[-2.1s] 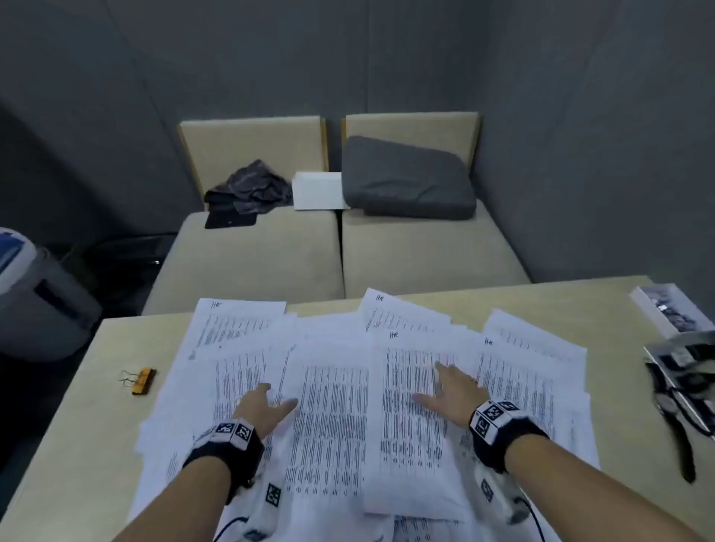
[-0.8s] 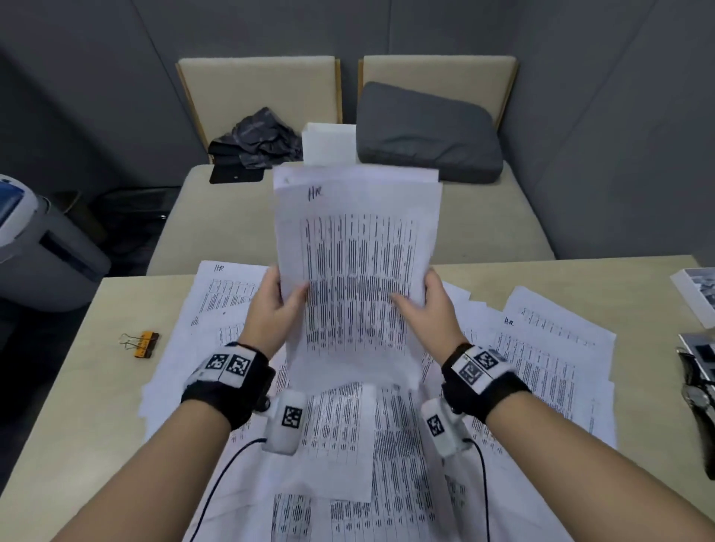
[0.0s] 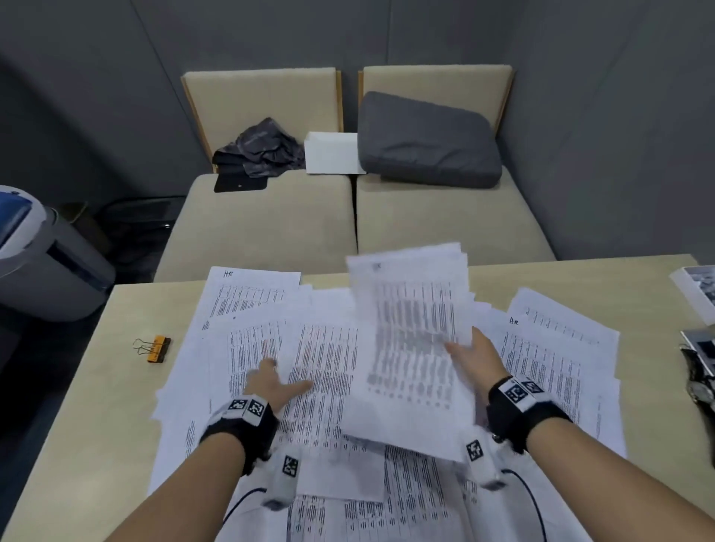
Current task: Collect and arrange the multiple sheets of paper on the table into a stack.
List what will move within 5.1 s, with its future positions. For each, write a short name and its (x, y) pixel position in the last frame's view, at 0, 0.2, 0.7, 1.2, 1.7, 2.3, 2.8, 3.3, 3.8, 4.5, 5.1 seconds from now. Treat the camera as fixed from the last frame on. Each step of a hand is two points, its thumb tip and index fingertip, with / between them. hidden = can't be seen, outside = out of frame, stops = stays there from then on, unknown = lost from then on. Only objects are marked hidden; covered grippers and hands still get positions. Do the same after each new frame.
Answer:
stack of printed sheets marked HR: (409, 352) (426, 383) (416, 391) (412, 393) (417, 393) (387, 395) (383, 397) (381, 399) (398, 417) (377, 372) (405, 411)
few printed table sheets: (324, 397) (335, 391) (318, 364) (286, 372) (309, 320) hidden hidden hidden hidden hidden hidden
printed table sheet: hidden hidden hidden hidden hidden (258, 394) (267, 395) (254, 342) (343, 321) hidden hidden
bunch of printed HR sheets: (550, 378) (550, 378) (550, 378) (550, 378) (550, 378) (550, 378) (550, 378) (550, 378) (550, 378) (550, 378) (545, 412)
left hand: (316, 385)/(275, 364) (316, 405)/(275, 373) (275, 381)/(265, 389) (249, 381)/(218, 369) (274, 314)/(276, 317) (278, 379)/(249, 372) (234, 416)/(197, 411) (213, 350)/(211, 346) (307, 334)/(306, 319) (356, 381)/(333, 385) (365, 421)/(348, 403)
right hand: (441, 334)/(452, 326) (462, 374)/(472, 369) (450, 375)/(455, 377) (449, 378)/(452, 377) (446, 348)/(447, 363) (426, 390)/(427, 380) (426, 388)/(433, 380) (428, 387)/(433, 382) (442, 349)/(437, 369) (435, 377)/(428, 360) (553, 442)/(631, 440)

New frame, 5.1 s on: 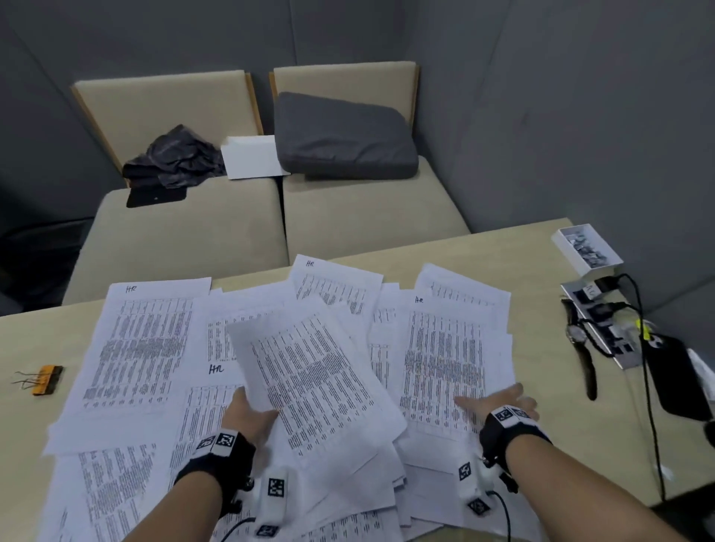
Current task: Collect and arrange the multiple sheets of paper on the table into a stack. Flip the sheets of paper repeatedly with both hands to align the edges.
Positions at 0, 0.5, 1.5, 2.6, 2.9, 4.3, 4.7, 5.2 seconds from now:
stack of printed sheets marked HR: (318, 397) (316, 397) (311, 404) (322, 373) (306, 323) (240, 301) (251, 298) (259, 300)
bunch of printed HR sheets: (449, 374) (456, 369) (385, 151) hidden hidden hidden hidden hidden
left hand: (277, 414)/(260, 399) (266, 412)/(260, 400) (256, 400)/(256, 398) (277, 388)/(271, 371) (256, 345)/(251, 332) (194, 288)/(167, 268) (203, 284)/(193, 263) (213, 279)/(205, 260)
right hand: (456, 399)/(520, 385) (491, 378)/(494, 372) (428, 185)/(434, 166) (342, 372)/(373, 351) (335, 315)/(354, 304) (256, 263)/(295, 195) (278, 245)/(272, 203) (305, 244)/(310, 203)

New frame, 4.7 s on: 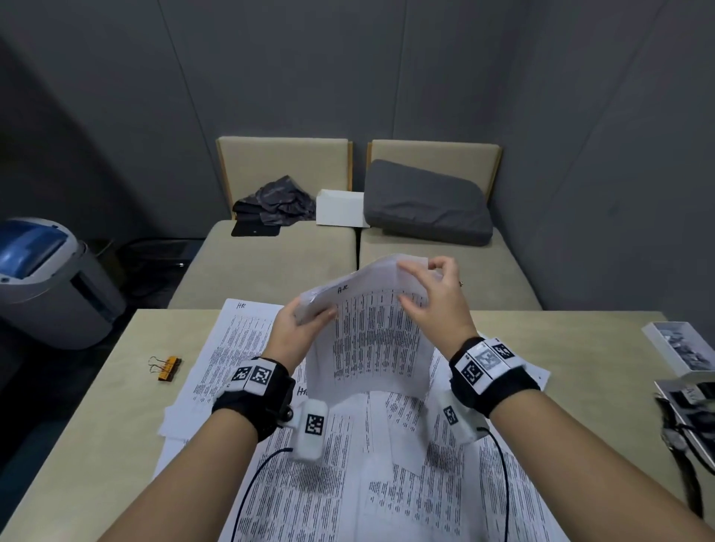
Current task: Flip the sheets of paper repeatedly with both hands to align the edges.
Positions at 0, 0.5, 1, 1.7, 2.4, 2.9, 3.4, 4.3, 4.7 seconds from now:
stack of printed sheets marked HR: (371, 332) (377, 335) (377, 328) (365, 331) (380, 357) (401, 440) (401, 441) (407, 477) (380, 443)
printed sheets with large HR mark: (307, 481) (307, 481) (307, 481) (307, 481) (307, 481) (310, 467) (320, 431) (380, 372) hidden
left hand: (335, 312)/(330, 294) (346, 311)/(339, 294) (337, 301)/(337, 299) (323, 321)/(316, 328) (335, 353)/(323, 346) (292, 465)/(252, 441) (298, 426)/(292, 408) (338, 348)/(335, 362) (339, 403)/(326, 420)
right hand: (402, 292)/(404, 257) (423, 294)/(433, 262) (410, 302)/(430, 277) (394, 337)/(402, 318) (409, 353)/(415, 341) (432, 432)/(444, 422) (428, 435)/(444, 423) (451, 379)/(451, 410) (415, 392)/(429, 403)

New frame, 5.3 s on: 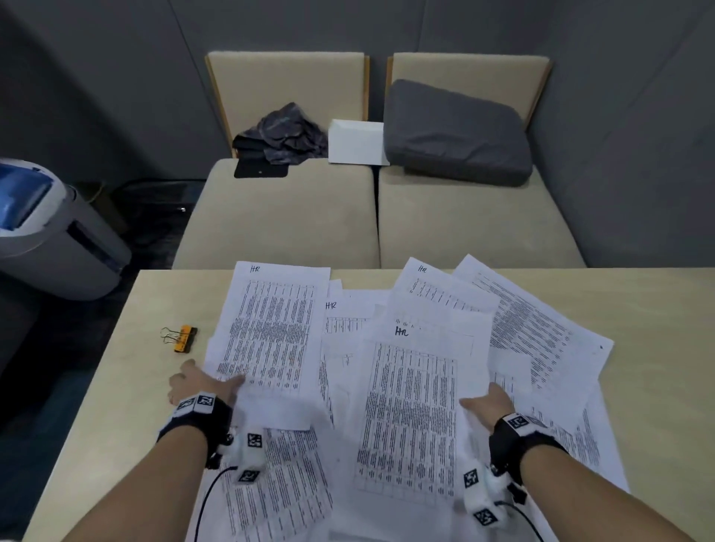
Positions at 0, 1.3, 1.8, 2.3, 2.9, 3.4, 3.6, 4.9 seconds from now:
stack of printed sheets marked HR: (409, 422) (414, 419) (423, 435) (506, 444) (408, 436) (407, 413) (407, 408) (435, 353)
loose bunch of printed HR sheets: (266, 352) (293, 250) (378, 244) (405, 371) hidden hidden hidden hidden
left hand: (244, 381)/(192, 369) (221, 226)/(214, 223) (273, 147)/(259, 138) (342, 337)/(335, 328) (338, 405)/(307, 373) (352, 395)/(327, 361) (346, 402)/(326, 369) (382, 349)/(356, 339)
right hand: (462, 402)/(473, 396) (476, 413)/(477, 401) (482, 380)/(484, 387) (523, 357)/(503, 372) (476, 383)/(484, 383) (462, 402)/(470, 394) (475, 391)/(484, 388) (477, 367)/(475, 336)

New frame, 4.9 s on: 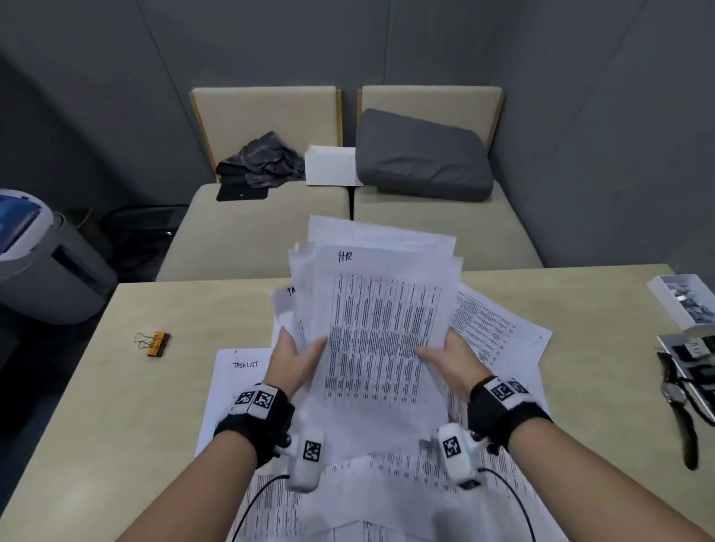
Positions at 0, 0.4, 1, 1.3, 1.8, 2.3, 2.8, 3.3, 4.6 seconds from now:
stack of printed sheets marked HR: (378, 341) (358, 326) (362, 324) (362, 326) (362, 338) (359, 343) (352, 331) (364, 318) (324, 399)
left hand: (330, 338)/(308, 331) (310, 315)/(289, 295) (322, 329)/(301, 310) (313, 319)/(282, 283) (305, 262)/(303, 259) (317, 321)/(298, 300) (317, 329)/(296, 308) (314, 341)/(312, 335) (289, 396)/(278, 403)
right hand: (414, 351)/(415, 325) (383, 328)/(400, 289) (393, 326)/(405, 297) (395, 319)/(406, 295) (394, 328)/(398, 309) (382, 344)/(388, 319) (376, 339)/(377, 322) (384, 323)/(390, 317) (463, 363)/(465, 368)

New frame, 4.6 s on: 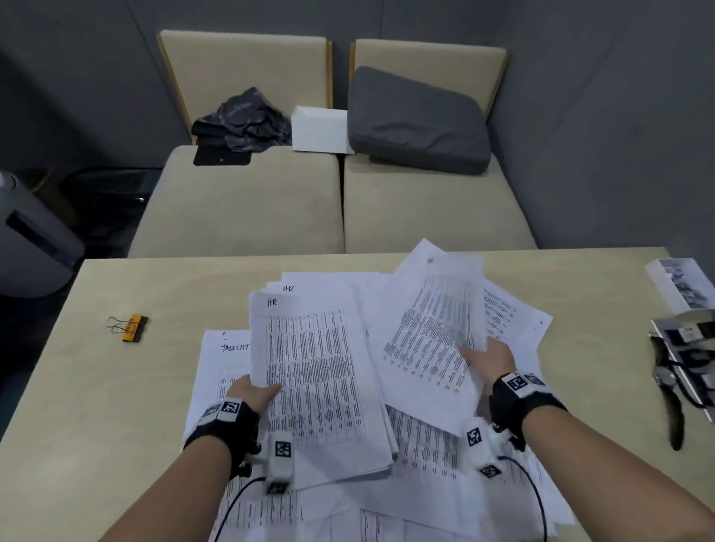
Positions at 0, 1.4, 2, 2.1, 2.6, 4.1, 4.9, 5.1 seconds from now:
stack of printed sheets marked HR: (318, 386) (338, 374) (334, 375) (332, 376) (335, 376) (366, 309) (361, 311) (351, 287)
printed sheet marked HR: (433, 341) (458, 347) (463, 329) (466, 327) (481, 329) hidden hidden hidden
printed sheet with corner dot: (508, 313) (508, 313) (498, 311) (498, 311) (506, 330) hidden hidden hidden
left hand: (281, 384)/(269, 390) (297, 376)/(290, 374) (296, 380)/(284, 376) (296, 380)/(285, 375) (298, 380)/(285, 375) (307, 331)/(307, 313) (316, 287)/(288, 263) (288, 267)/(279, 258)
right hand: (464, 350)/(466, 354) (485, 368)/(497, 356) (492, 313)/(505, 293) (492, 313)/(508, 291) (508, 320)/(513, 313) (391, 315)/(408, 315) (387, 295)/(403, 267) (392, 281)/(398, 259)

